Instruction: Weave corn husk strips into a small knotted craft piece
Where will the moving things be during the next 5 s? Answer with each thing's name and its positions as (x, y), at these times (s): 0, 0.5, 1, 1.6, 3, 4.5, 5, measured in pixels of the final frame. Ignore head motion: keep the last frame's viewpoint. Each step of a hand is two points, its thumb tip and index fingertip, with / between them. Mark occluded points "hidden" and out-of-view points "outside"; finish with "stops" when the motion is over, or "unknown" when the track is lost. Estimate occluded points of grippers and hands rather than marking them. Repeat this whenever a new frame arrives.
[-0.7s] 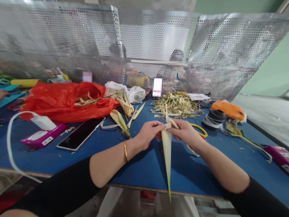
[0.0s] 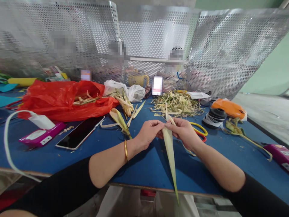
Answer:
pale corn husk strip bundle: (170, 154) (173, 153) (173, 152) (171, 149) (149, 136) (156, 147) (153, 143)
left hand: (166, 125)/(166, 129) (166, 125)/(167, 129) (166, 126)/(166, 129) (168, 121)/(167, 128) (154, 114)/(153, 116) (164, 125)/(168, 128) (163, 122)/(165, 127)
right hand: (165, 125)/(168, 127) (165, 123)/(169, 127) (167, 122)/(170, 127) (168, 121)/(171, 125) (220, 156)/(216, 150) (163, 118)/(158, 118) (167, 114)/(168, 117)

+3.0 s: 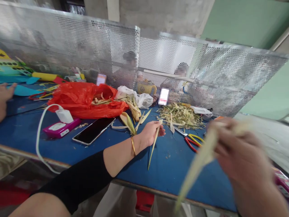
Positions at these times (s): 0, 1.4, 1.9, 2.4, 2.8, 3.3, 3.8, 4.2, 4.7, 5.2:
pale corn husk strip bundle: (155, 142) (161, 153) (159, 149) (160, 149) (153, 134) (135, 126) (146, 127) (134, 125) (142, 120) (156, 121)
narrow corn husk leaf: (146, 116) (146, 116) (146, 116) (146, 116) (146, 116) (146, 116) (164, 127) (162, 135) (169, 132) (168, 120)
left hand: (161, 122)/(160, 124) (170, 134)/(173, 136) (170, 131)/(171, 136) (172, 132)/(172, 138) (167, 128)/(165, 134) (142, 122)/(141, 121) (165, 127)/(158, 128) (140, 125)/(137, 122) (156, 116)/(155, 119) (164, 122)/(162, 124)
right hand: (219, 167)/(215, 162) (170, 127)/(164, 126) (174, 124)/(175, 126) (172, 126)/(172, 124) (174, 123)/(171, 123) (169, 127)/(168, 128) (170, 129)/(167, 122) (168, 131)/(163, 130) (172, 128)/(165, 126) (161, 127)/(164, 127)

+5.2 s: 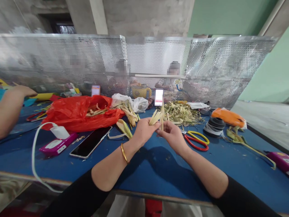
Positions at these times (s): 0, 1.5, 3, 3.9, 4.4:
pale corn husk strip bundle: (151, 123) (154, 137) (154, 134) (154, 134) (153, 132)
narrow corn husk leaf: (162, 121) (165, 150) (163, 150) (162, 151) (161, 149)
left hand: (159, 123)/(157, 125) (171, 132)/(165, 134) (166, 128)/(161, 134) (166, 128)/(160, 134) (163, 127)/(158, 133)
right hand: (156, 129)/(160, 128) (163, 134)/(168, 135) (165, 130)/(168, 132) stops

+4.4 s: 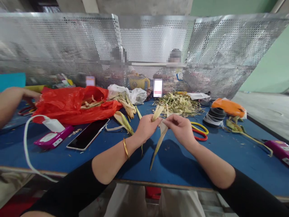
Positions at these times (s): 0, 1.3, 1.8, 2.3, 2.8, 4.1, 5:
pale corn husk strip bundle: (151, 124) (143, 120) (159, 127) (163, 136) (164, 136) (164, 142) (165, 142)
narrow corn husk leaf: (160, 140) (275, 124) (175, 127) hidden hidden hidden hidden
left hand: (162, 118)/(157, 124) (152, 113)/(150, 117) (173, 115)/(174, 119) (178, 121)/(176, 128) (179, 121)/(178, 128) (181, 126)/(178, 134) (179, 123)/(178, 131)
right hand: (164, 121)/(166, 125) outside (183, 107)/(185, 112) (179, 117)/(177, 119) (179, 116)/(182, 122) (177, 120)/(175, 119) (181, 115)/(175, 117)

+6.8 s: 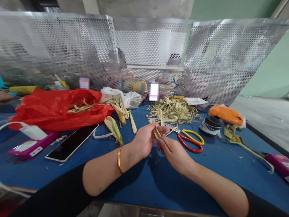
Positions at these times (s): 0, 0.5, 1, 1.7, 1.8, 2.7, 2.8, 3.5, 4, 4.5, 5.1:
pale corn husk strip bundle: (159, 136) (158, 137) (162, 131) (167, 137) (167, 137) (164, 134) (164, 133) (156, 137) (155, 135) (148, 148) (144, 140)
scissors with red and yellow handles: (185, 137) (185, 137) (185, 137) (185, 137) (185, 137) (185, 137) (185, 137) (185, 137) (185, 137) (184, 137) (173, 146)
left hand: (156, 123)/(158, 127) (146, 111)/(148, 125) (154, 114)/(158, 111) (169, 143)/(163, 142) (167, 140)/(161, 142) (166, 135)/(159, 142) (165, 134)/(158, 140) (165, 137)/(161, 142) (162, 134)/(160, 140) (163, 135)/(163, 138) (157, 123)/(156, 127)
right hand: (158, 138)/(159, 150) (158, 140)/(159, 149) (168, 135)/(171, 141) (171, 141)/(174, 149) (172, 140)/(176, 147) (168, 133)/(171, 137) (173, 131)/(173, 136) (169, 135)/(170, 141) (174, 132)/(173, 134) (187, 138)/(185, 133) (178, 134)/(180, 135)

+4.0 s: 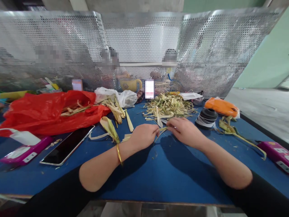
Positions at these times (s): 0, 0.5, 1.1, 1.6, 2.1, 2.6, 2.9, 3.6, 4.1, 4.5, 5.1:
pale corn husk strip bundle: (151, 132) (145, 145) (140, 137) (143, 140) (143, 143) (146, 147) (150, 150) (141, 139) (133, 133) stops
scissors with red and yellow handles: (184, 130) (181, 131) (169, 141) (169, 141) (169, 141) (169, 141) (169, 141) (169, 141) (169, 141) (167, 140) (196, 171)
black spool of thread: (206, 119) (206, 119) (206, 119) (210, 117) (189, 121) (173, 131) (173, 131) (194, 127) (205, 125) (204, 130) (204, 130)
left hand: (158, 130)/(156, 136) (159, 131)/(160, 134) (152, 120)/(152, 123) (156, 127)/(156, 128) (156, 128)/(157, 130) (161, 131)/(160, 135) (163, 135)/(162, 138) (153, 125)/(151, 126) (148, 118)/(144, 121) stops
right hand: (170, 128)/(169, 129) (184, 132)/(182, 128) (175, 128)/(176, 130) (193, 115)/(191, 119) (192, 109)/(192, 112) (181, 126)/(180, 129) (155, 163)/(154, 163) (191, 122)/(194, 117) (204, 118)/(211, 113) (171, 148)/(170, 138) (195, 154)/(189, 163)

